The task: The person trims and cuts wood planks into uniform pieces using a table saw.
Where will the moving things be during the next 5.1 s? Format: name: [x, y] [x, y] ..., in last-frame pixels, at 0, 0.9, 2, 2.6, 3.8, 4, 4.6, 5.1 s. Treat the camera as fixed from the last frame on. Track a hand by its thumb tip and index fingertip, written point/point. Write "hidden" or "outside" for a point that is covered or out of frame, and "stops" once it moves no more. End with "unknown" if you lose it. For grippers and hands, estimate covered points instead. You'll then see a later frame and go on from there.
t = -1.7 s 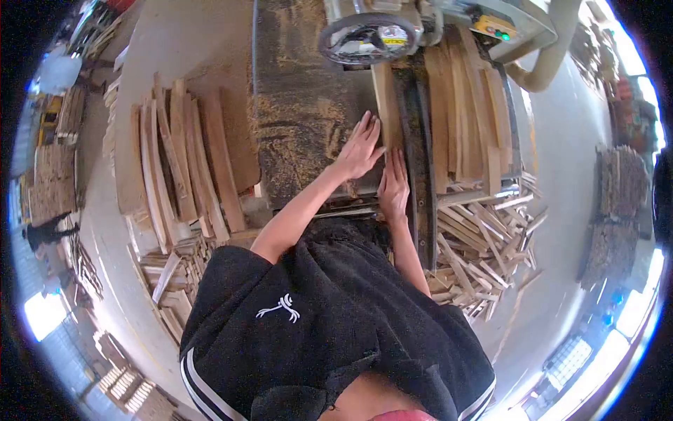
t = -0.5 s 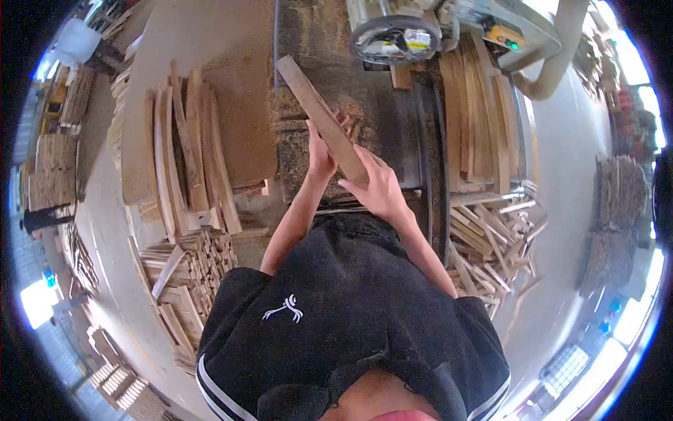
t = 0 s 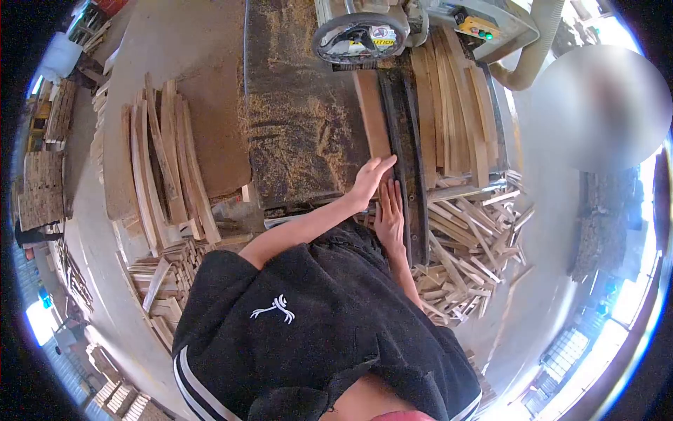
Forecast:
reddish-brown wooden plank: [374, 126] [367, 81] hidden hidden hidden hidden hidden hidden
narrow pale wooden plank: hidden [189, 156] [239, 142] [258, 133] [354, 87] [488, 174] hidden hidden
tan wooden plank: hidden hidden [190, 152] [214, 159] [198, 185] [210, 167] [276, 141] [382, 129]
left hand: [394, 158]/[389, 159] [179, 169]/[164, 168] [191, 186]/[178, 184] [221, 165]/[221, 168] [273, 156]/[286, 140] [238, 151]/[212, 151] [270, 133]/[275, 125] [385, 181]/[375, 153]
right hand: [379, 205]/[385, 182] [364, 102]/[362, 92] [246, 203]/[263, 184] [265, 169]/[269, 177] [324, 204]/[346, 164] [420, 183]/[460, 174] [440, 194]/[458, 179] [382, 204]/[393, 180]

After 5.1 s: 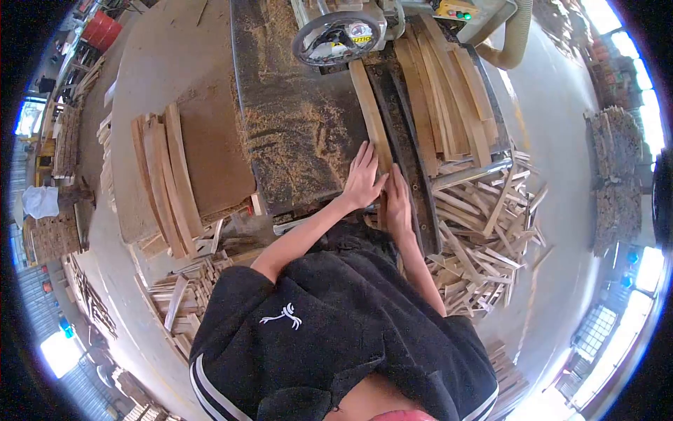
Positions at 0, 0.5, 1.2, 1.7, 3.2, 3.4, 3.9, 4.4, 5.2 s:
tan wooden plank: [372, 121] [363, 95] [317, 84] hidden hidden hidden hidden hidden hidden
brown wooden plank: [183, 168] [183, 168] [163, 164] [271, 141] [354, 83] [350, 79] [352, 85] stops
pale-edged wooden plank: hidden hidden hidden [178, 168] [181, 156] [201, 159] [264, 139] [385, 202] [372, 167]
left hand: [384, 172]/[372, 147] [302, 140]/[294, 125] [167, 181]/[161, 185] [273, 150]/[291, 148] [196, 180]/[180, 174] [202, 169]/[199, 167] [283, 152]/[302, 156] [343, 159]/[364, 170] [373, 166]/[361, 144]
right hand: [385, 196]/[391, 170] [367, 134]/[362, 114] [290, 119]/[293, 103] [304, 192]/[301, 159] [359, 109]/[355, 97] [348, 101]/[349, 87] [301, 194]/[307, 155] [412, 279]/[417, 261] [380, 237]/[399, 210]

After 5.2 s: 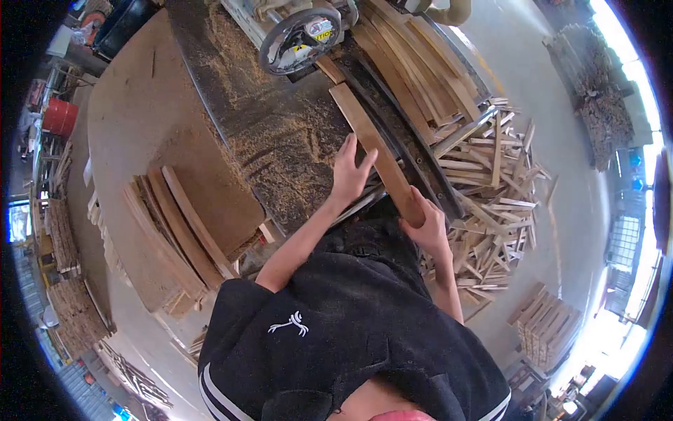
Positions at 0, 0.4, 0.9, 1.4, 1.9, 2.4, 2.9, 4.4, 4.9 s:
pale-edged wooden plank: [376, 153] [353, 108] [331, 97] [321, 85] [305, 84] hidden hidden hidden hidden
narrow wooden plank: [198, 221] [198, 221] [198, 221] [191, 203] [250, 167] [349, 117] [345, 98] hidden hidden
wide brown wooden plank: [181, 226] [181, 226] [181, 226] [181, 226] [181, 226] [181, 226] [181, 226] [328, 141] [340, 103]
left hand: [375, 152]/[355, 136] [385, 150]/[360, 124] [226, 176]/[206, 175] [198, 214]/[196, 214] [235, 158]/[250, 140] [387, 169]/[369, 144] [202, 192]/[183, 192] [339, 161]/[350, 158] [344, 132]/[351, 128]
right hand: [405, 219]/[414, 186] [393, 179]/[384, 161] [362, 133]/[352, 117] [336, 98]/[330, 86] [284, 206]/[278, 170] [399, 185]/[391, 165] [370, 138]/[353, 127] [383, 203]/[390, 158] [376, 154]/[366, 137]

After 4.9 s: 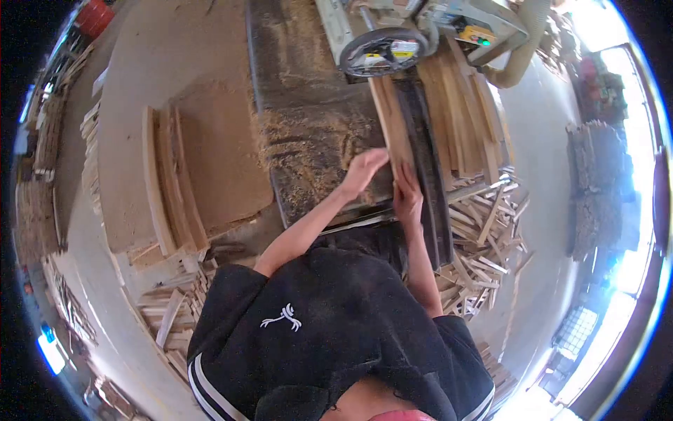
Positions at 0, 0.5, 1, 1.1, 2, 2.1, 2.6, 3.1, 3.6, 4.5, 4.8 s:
wide brown wooden plank: [393, 126] [380, 100] [372, 97] [372, 97] hidden hidden hidden hidden hidden hidden hidden
rough bark-edged wooden plank: [185, 177] [176, 166] [228, 147] [257, 138] [397, 124] [395, 117] [382, 94] [377, 94] hidden hidden hidden
wide light wooden plank: [155, 181] [155, 181] [155, 181] [155, 181] [155, 181] [155, 181] [156, 174] [201, 165] [344, 151] [389, 122] [380, 102]
left hand: [387, 155]/[390, 152] [183, 195]/[167, 192] [251, 164]/[256, 149] [288, 160]/[296, 147] [355, 156]/[360, 148] [319, 147]/[323, 140] [160, 198]/[144, 193] [203, 199]/[202, 192] [322, 157]/[339, 156] [363, 143]/[368, 138] [224, 164]/[198, 161]
right hand: [401, 183]/[400, 165] [383, 122]/[384, 110] [289, 188]/[290, 154] [320, 195]/[321, 159] [410, 190]/[403, 166] [408, 178]/[398, 154] [384, 116]/[383, 103] [243, 220]/[242, 193] [366, 209]/[368, 179] [392, 171]/[397, 154] [378, 125]/[384, 113]

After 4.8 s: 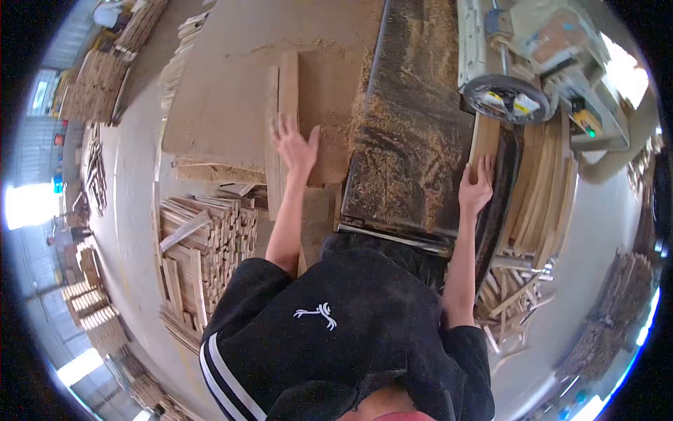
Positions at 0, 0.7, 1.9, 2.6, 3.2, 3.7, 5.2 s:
brown wooden plank: [289, 111] [279, 123] [486, 177] [484, 138] [483, 135] hidden hidden
grayish-tan wooden plank: [273, 142] [273, 142] [273, 142] [253, 127] [354, 131] [461, 183] [474, 167]
left hand: [312, 127]/[289, 112] [295, 132]/[273, 123] [480, 230]/[473, 204] [265, 142]/[245, 135] [357, 132]/[368, 133] [466, 204]/[462, 197] [317, 319]/[326, 319]
right hand: [471, 164]/[482, 156] [396, 170]/[397, 163] [460, 239]/[469, 226] [480, 149]/[484, 141] [361, 204]/[380, 165] [444, 245]/[467, 235] [378, 201]/[379, 192]

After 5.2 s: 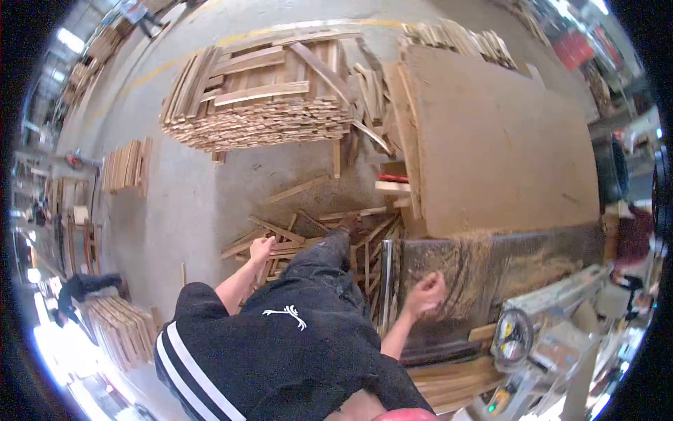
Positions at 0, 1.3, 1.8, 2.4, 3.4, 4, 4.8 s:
bundle of wooden planks: [191, 86] [191, 86] [187, 92] [186, 92] [192, 87] [230, 84] [404, 116]
left hand: [274, 237]/[276, 245] [172, 103]/[172, 105] [170, 89]/[166, 95] [177, 77]/[183, 82] [184, 78]/[191, 81] [216, 66]/[232, 70] [408, 93]/[413, 102]
right hand: [435, 275]/[441, 274] [211, 92]/[213, 95] [202, 81]/[205, 90] [185, 82]/[202, 88] [181, 91]/[200, 87] [206, 93]/[240, 93] [394, 115]/[410, 142]

